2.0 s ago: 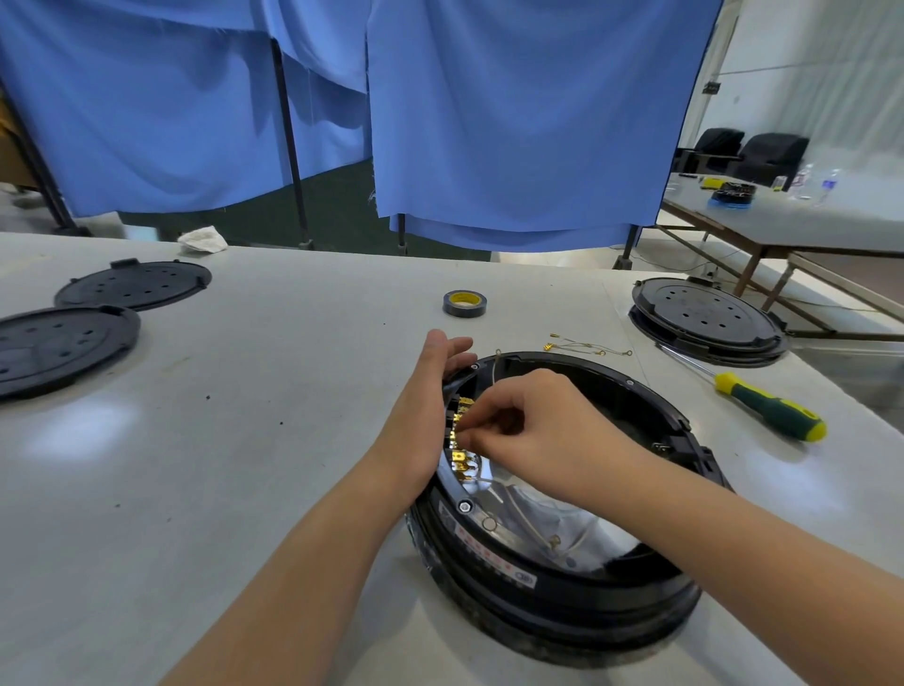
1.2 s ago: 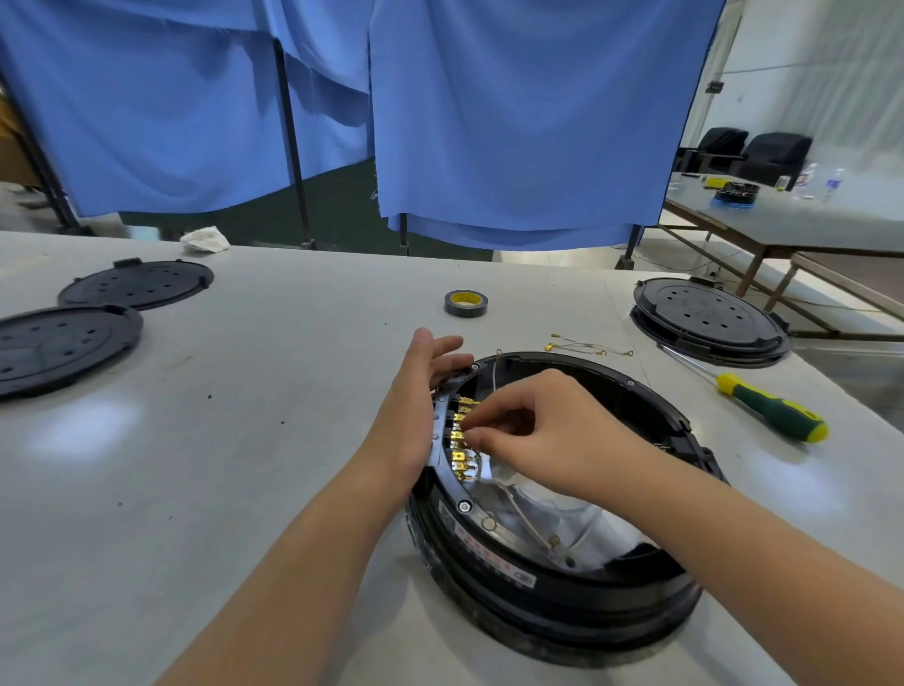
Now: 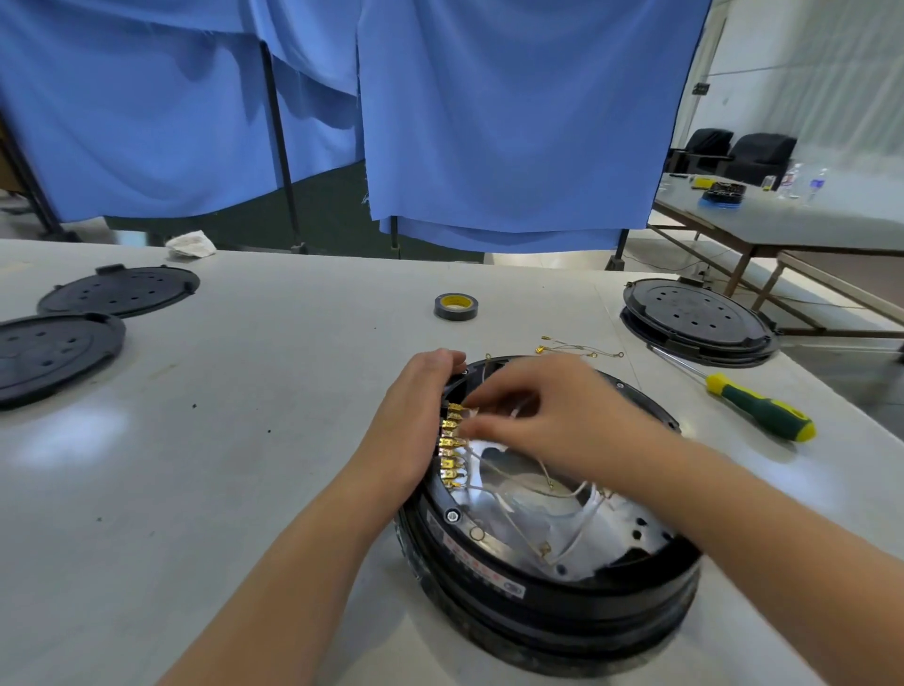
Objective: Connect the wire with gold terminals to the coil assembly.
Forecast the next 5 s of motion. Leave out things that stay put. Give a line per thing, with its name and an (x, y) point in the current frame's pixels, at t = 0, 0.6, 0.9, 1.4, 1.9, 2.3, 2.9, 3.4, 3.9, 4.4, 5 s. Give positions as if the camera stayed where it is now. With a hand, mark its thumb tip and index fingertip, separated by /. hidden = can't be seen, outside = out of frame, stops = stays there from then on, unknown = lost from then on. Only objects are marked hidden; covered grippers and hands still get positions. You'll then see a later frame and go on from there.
white wire with gold terminals: (569, 348) (569, 348) (566, 346) (573, 324) (522, 401) (524, 416) (542, 407) (680, 445) (666, 438) (672, 449) (659, 451)
left hand: (444, 351)/(476, 351) (441, 392)/(457, 369) (441, 391)/(456, 369) (444, 389)/(459, 368) (499, 392)/(501, 392) (511, 406)/(516, 401) (505, 405)/(516, 403) (615, 435)/(630, 445) (635, 440)/(634, 461) (628, 434)/(641, 451) (621, 438)/(644, 452)
right hand: (455, 427)/(455, 415) (584, 352)/(579, 346) (587, 357)/(587, 358) (584, 331)/(580, 337) (518, 413)/(512, 413) (510, 447)/(505, 449) (624, 373)/(599, 353) (620, 380)/(592, 365) stops

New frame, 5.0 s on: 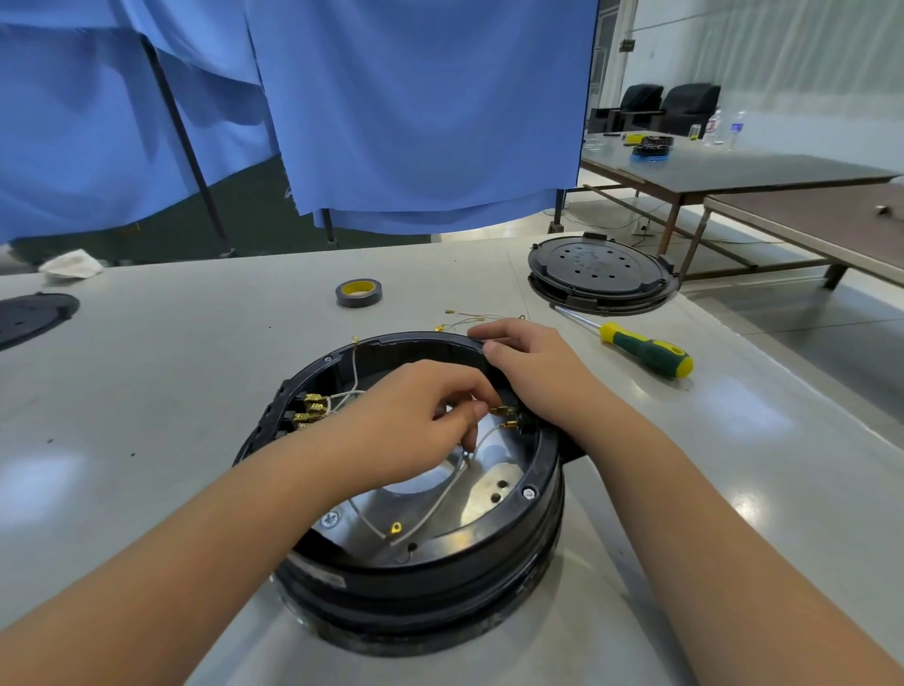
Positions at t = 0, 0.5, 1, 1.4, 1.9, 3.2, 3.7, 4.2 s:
white wire with gold terminals: (487, 410) (490, 413) (500, 413) (502, 413) (502, 414) (457, 413) stops
white wire with gold terminals: (459, 322) (459, 322) (459, 322) (459, 322) (459, 322) (453, 323) (443, 299) (319, 407)
left hand: (481, 402)/(505, 412) (487, 406)/(505, 420) (495, 406)/(507, 417) (497, 403)/(498, 418) (498, 404)/(498, 420) (322, 357)/(355, 333) (322, 358)/(355, 334) (304, 365)/(337, 332)
right hand: (486, 342)/(462, 329) (486, 343)/(462, 330) (488, 345)/(463, 331) (490, 343)/(460, 330) (490, 343)/(460, 331) (442, 328)/(440, 320) (432, 298)/(434, 305) (307, 404)/(295, 409)

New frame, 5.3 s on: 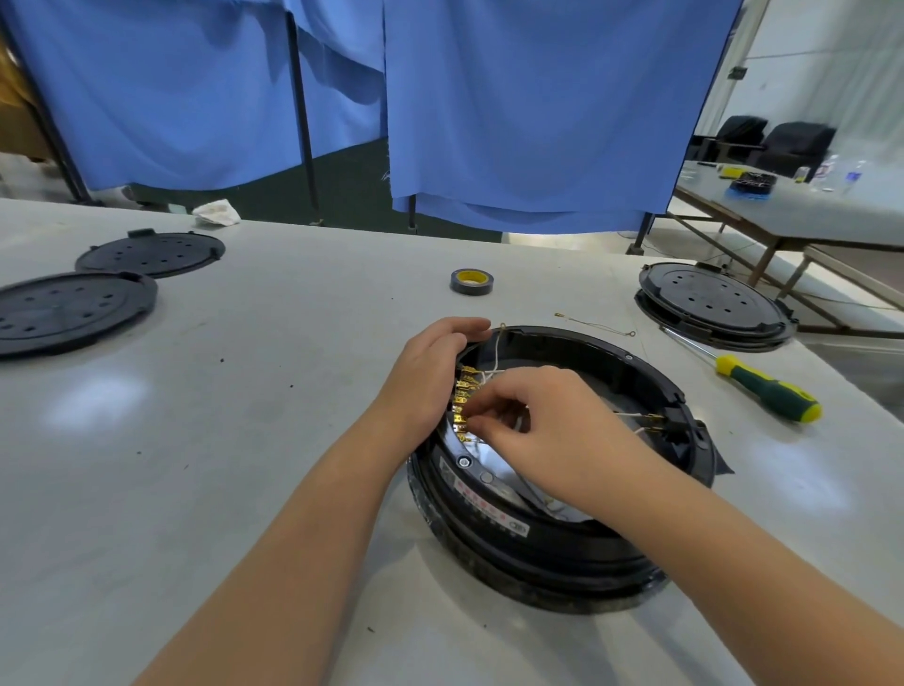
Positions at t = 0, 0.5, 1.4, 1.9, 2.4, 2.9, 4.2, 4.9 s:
white wire with gold terminals: (468, 423) (466, 421) (513, 440) stops
white wire with gold terminals: (595, 324) (595, 324) (598, 321) (592, 330) (594, 303) (599, 353) (632, 408) (620, 414)
left hand: (452, 335)/(491, 319) (455, 335)/(492, 321) (517, 343)/(530, 313) (520, 341)/(530, 308) (555, 300)/(552, 288) (607, 305)/(624, 299) (641, 404)/(659, 425) (634, 405)/(630, 434)
right hand: (468, 419)/(452, 419) (467, 417)/(451, 417) (617, 331)/(613, 326) (607, 327)/(610, 332) (609, 316)/(613, 330) (587, 376)/(591, 389) (659, 342)/(636, 351) (658, 344)/(638, 350)

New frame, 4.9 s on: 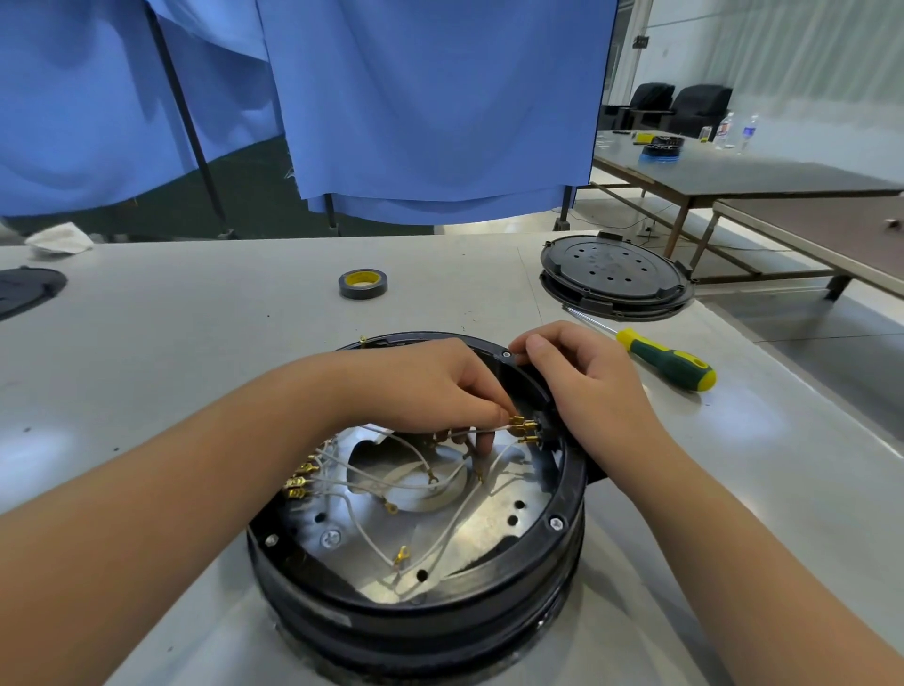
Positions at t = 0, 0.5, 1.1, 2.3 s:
white wire with gold terminals: (492, 424) (487, 428) (455, 428) (452, 428)
left hand: (508, 410)/(507, 445) (513, 414)/(539, 427) (503, 418)/(516, 428) (470, 364)/(482, 367)

